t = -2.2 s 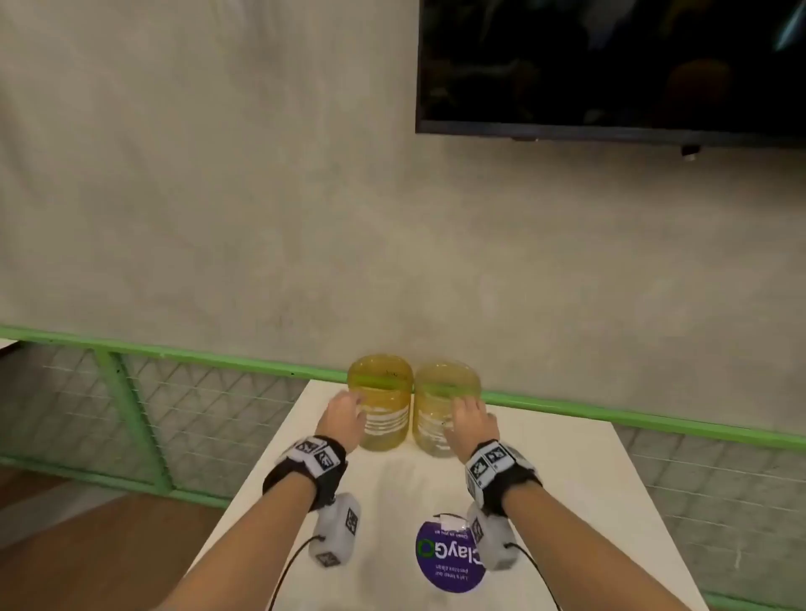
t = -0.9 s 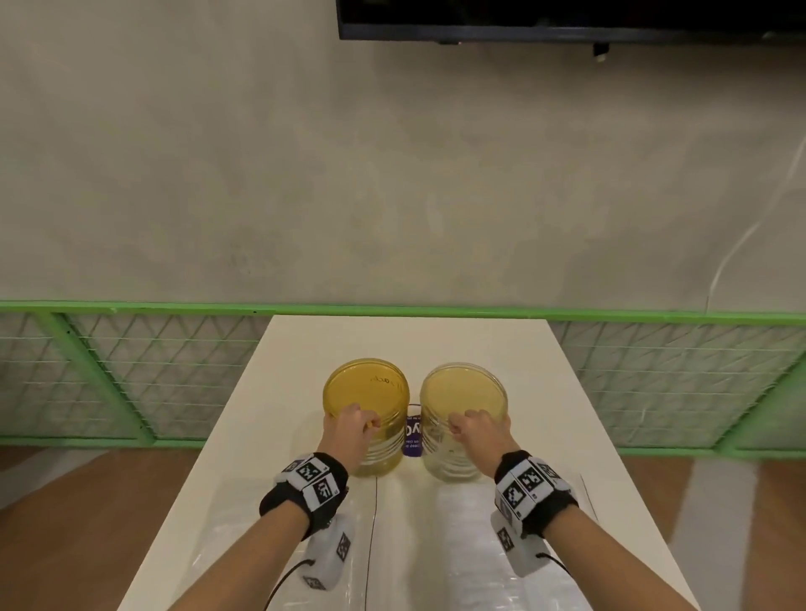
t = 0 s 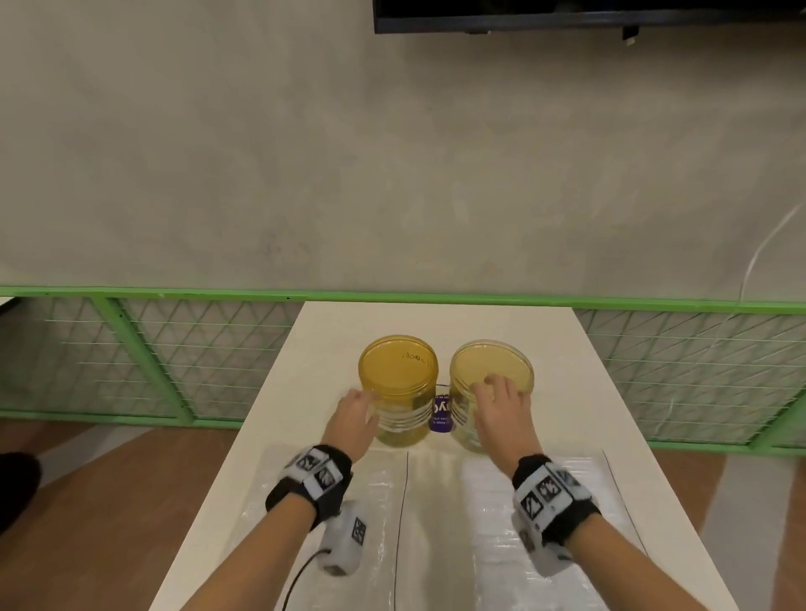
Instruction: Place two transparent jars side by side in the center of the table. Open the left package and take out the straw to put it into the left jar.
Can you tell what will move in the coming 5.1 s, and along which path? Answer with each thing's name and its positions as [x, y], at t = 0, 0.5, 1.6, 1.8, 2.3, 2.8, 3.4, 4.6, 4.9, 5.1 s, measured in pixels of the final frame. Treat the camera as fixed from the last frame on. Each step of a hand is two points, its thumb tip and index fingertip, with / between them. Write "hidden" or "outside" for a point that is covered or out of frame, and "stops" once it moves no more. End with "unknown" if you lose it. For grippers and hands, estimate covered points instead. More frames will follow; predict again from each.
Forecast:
clear zip bag of transparent straws: [320, 529] [320, 529] [317, 525] [320, 526] [312, 526] [318, 529] [319, 528] [329, 541] [331, 535] [335, 535]
left hand: [375, 414]/[380, 396] outside/[386, 576] [394, 580]/[393, 590] [396, 603]/[394, 596] [388, 586]/[395, 591] [389, 597]/[406, 599] [395, 557]/[387, 553] [407, 533]/[385, 545] [399, 514]/[394, 495] [400, 508]/[399, 487]
right hand: [479, 435]/[476, 408] [391, 595]/[397, 597] [393, 599]/outside outside [393, 589]/[395, 595] [417, 587]/[416, 593] [407, 558]/[397, 582] [414, 543]/[406, 537] [404, 523]/[403, 521] [400, 518]/[395, 517]

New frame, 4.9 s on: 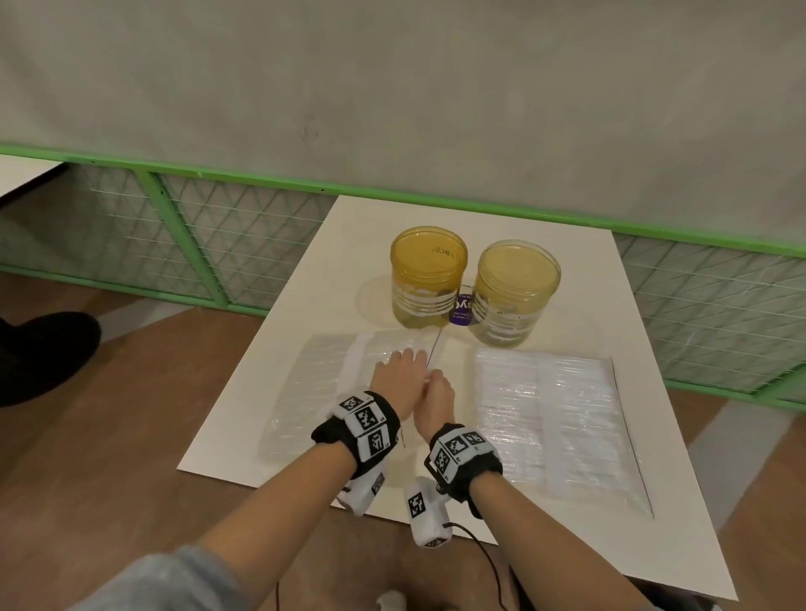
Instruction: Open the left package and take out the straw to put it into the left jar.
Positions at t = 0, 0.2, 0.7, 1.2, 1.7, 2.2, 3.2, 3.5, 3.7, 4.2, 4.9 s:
clear zip bag of transparent straws: [353, 393] [356, 393] [360, 409] [384, 403] [366, 394] [358, 410] [364, 397] stops
left hand: [416, 373]/[413, 359] [418, 368]/[418, 354] [391, 372]/[406, 367] [391, 312]/[382, 325] [388, 304]/[393, 295] [388, 455]/[392, 373] [378, 398]/[387, 365] [380, 399]/[386, 365] [377, 400]/[387, 367] [373, 403]/[386, 369] [396, 437]/[402, 384]
right hand: [419, 383]/[418, 383] [417, 377]/[412, 377] [419, 363]/[430, 364] [450, 349]/[448, 362] [402, 388]/[418, 385] [419, 424]/[421, 413] [395, 416]/[394, 432] [398, 436]/[390, 432] [391, 439]/[385, 426] [381, 438]/[374, 408] [424, 419]/[422, 389]

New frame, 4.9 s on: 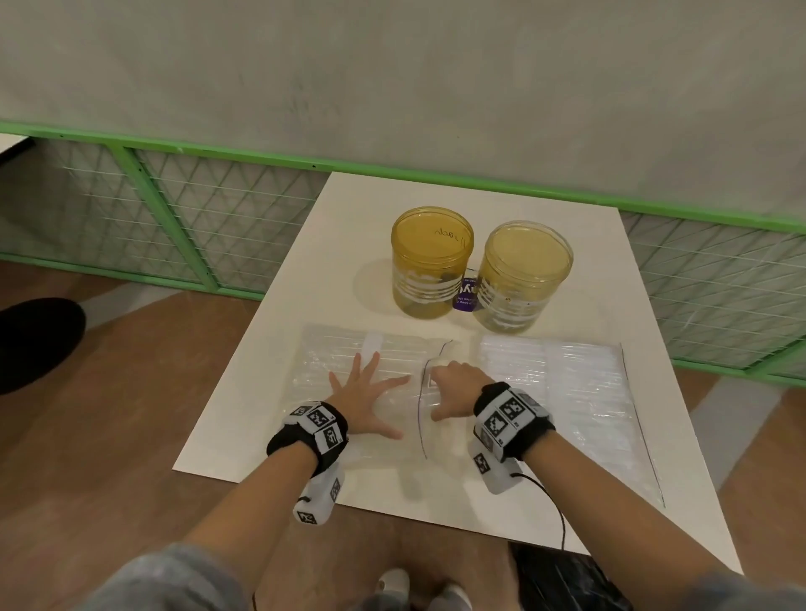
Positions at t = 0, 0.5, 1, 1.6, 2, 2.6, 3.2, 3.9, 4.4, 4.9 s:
clear zip bag of transparent straws: [370, 393] [368, 386] [364, 388] [362, 386] [363, 382] [365, 371] [362, 377] [360, 381] stops
small bunch of clear straws: hidden [422, 377] [418, 367] [513, 239] [473, 179] [430, 237] stops
left hand: [402, 432]/[407, 376] [390, 399]/[385, 375] [403, 396]/[386, 359] [401, 402]/[387, 361] [407, 397]/[387, 364] [393, 370]/[376, 339] [399, 376]/[380, 351] [397, 392]/[377, 355] [382, 365]/[369, 346] [397, 397]/[376, 348]
right hand: [431, 413]/[428, 381] [416, 394]/[446, 356] [401, 360]/[411, 363] [511, 219]/[510, 222] [466, 154]/[469, 152] [437, 241]/[514, 217] [416, 377]/[419, 400] [409, 346]/[424, 377] [420, 357]/[429, 370] [409, 362]/[408, 364]

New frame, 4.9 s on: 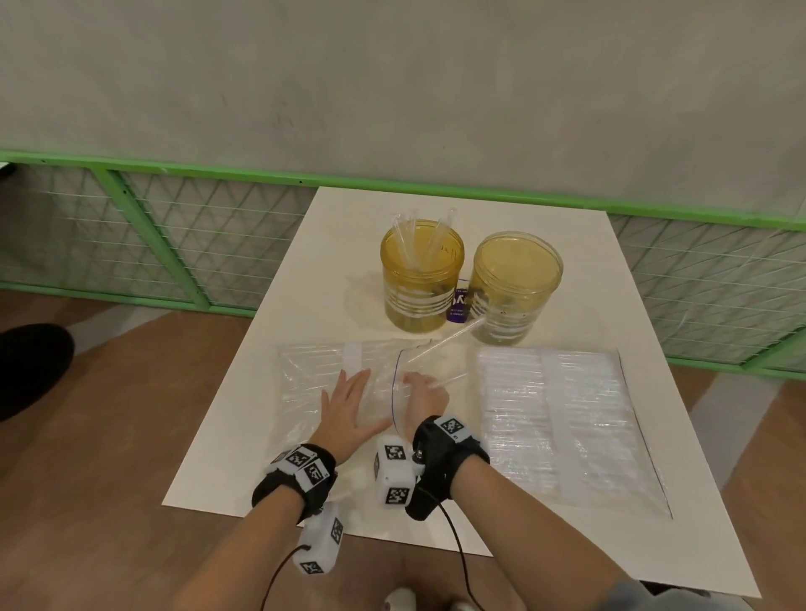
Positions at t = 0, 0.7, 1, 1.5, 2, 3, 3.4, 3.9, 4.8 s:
bunch of clear straws: [413, 382] [425, 381] [429, 371] [447, 341] [452, 315] [463, 309] [449, 310] [469, 290] [429, 311]
left hand: [392, 418]/[369, 367] [386, 430]/[361, 373] [388, 425]/[362, 371] [386, 431]/[358, 374] [389, 439]/[357, 377] [394, 361]/[415, 370] [404, 348]/[427, 373] [391, 351]/[429, 387] [401, 350]/[423, 364]
right hand: [404, 380]/[403, 382] [421, 371]/[427, 371] [402, 355]/[423, 372] [426, 337]/[456, 317] [433, 308]/[437, 299] [433, 300]/[445, 289] [416, 303]/[432, 289] [433, 278]/[452, 270] [394, 320]/[403, 306]

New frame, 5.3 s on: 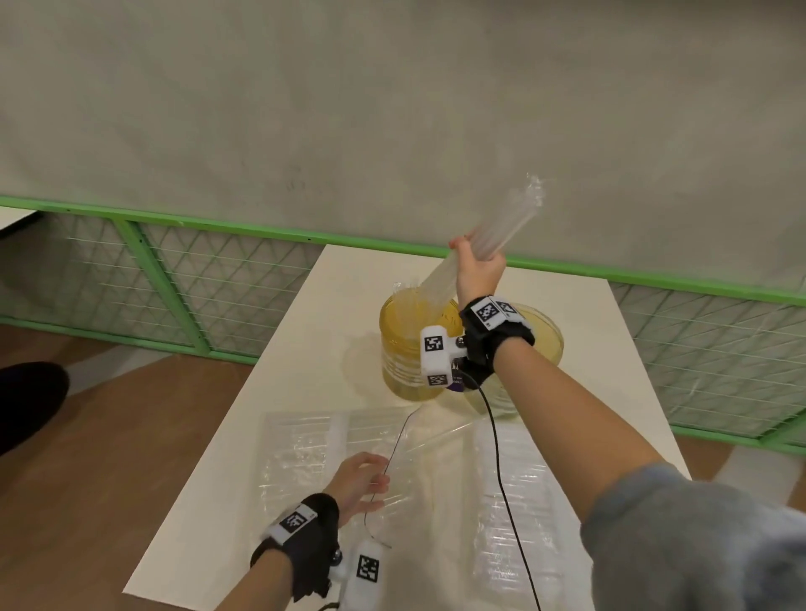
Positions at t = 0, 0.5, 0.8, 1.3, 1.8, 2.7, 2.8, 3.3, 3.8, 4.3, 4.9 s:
bunch of clear straws: [479, 249] [437, 293] [409, 303] [408, 321] stops
thick bunch of clear straws: hidden hidden hidden hidden hidden hidden hidden hidden hidden [414, 467] [416, 446]
left hand: [384, 467]/[389, 466] [377, 467]/[386, 465] [381, 464]/[386, 462] [381, 477]/[377, 437] [386, 469]/[376, 455] [362, 438]/[365, 450] [362, 439]/[365, 452] [355, 433]/[358, 448] [376, 439]/[375, 452] [395, 476]/[381, 450] [387, 481]/[381, 453]
right hand: [453, 240]/[466, 239] [417, 298]/[432, 287] [396, 322]/[415, 294] [465, 341]/[471, 325] [394, 495]/[408, 510] [369, 471]/[381, 450] [366, 481]/[397, 442] [394, 479]/[399, 487] [382, 459]/[401, 479] [398, 449]/[404, 455] [399, 434]/[435, 455]

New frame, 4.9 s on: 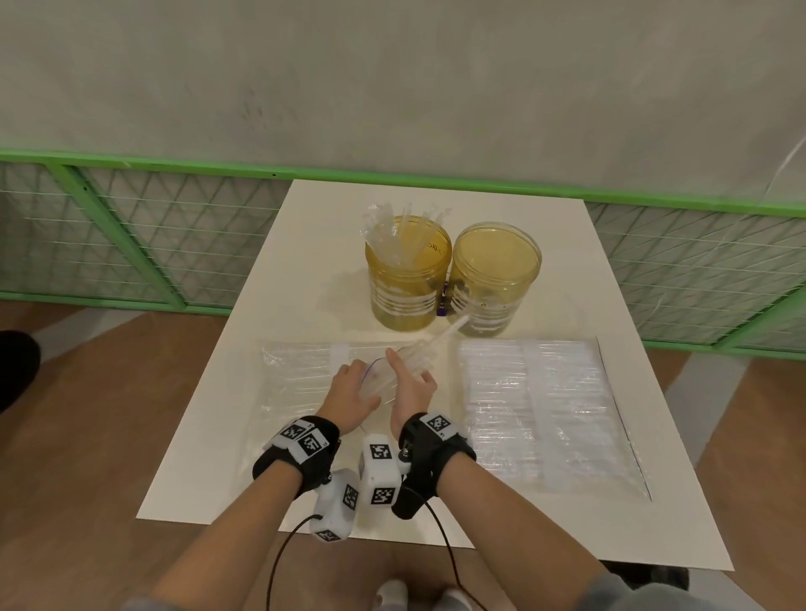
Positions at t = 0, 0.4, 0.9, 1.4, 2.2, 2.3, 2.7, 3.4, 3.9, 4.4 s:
clear zip bag of transparent straws: [327, 403] [319, 405] [322, 407] [320, 409] [309, 409] stops
thick bunch of clear straws: [403, 365] [426, 377] [402, 359] [432, 359] [450, 296] [444, 300] [420, 308] [429, 301] [433, 301] [437, 293]
left hand: [378, 398]/[370, 374] [368, 382]/[355, 381] [384, 421]/[370, 385] [381, 427]/[362, 396] [347, 320]/[384, 337] [340, 322]/[377, 338] [364, 332]/[394, 346] [379, 341]/[400, 343] [367, 318]/[410, 347] [399, 321]/[428, 340]
right hand: [386, 354]/[422, 373] [426, 357]/[429, 355] [380, 349]/[390, 355] [440, 331]/[439, 334] [439, 270]/[455, 257] [428, 272]/[444, 258] [394, 290]/[413, 280] [407, 290]/[416, 286] [407, 293]/[419, 285] [390, 314]/[409, 302]

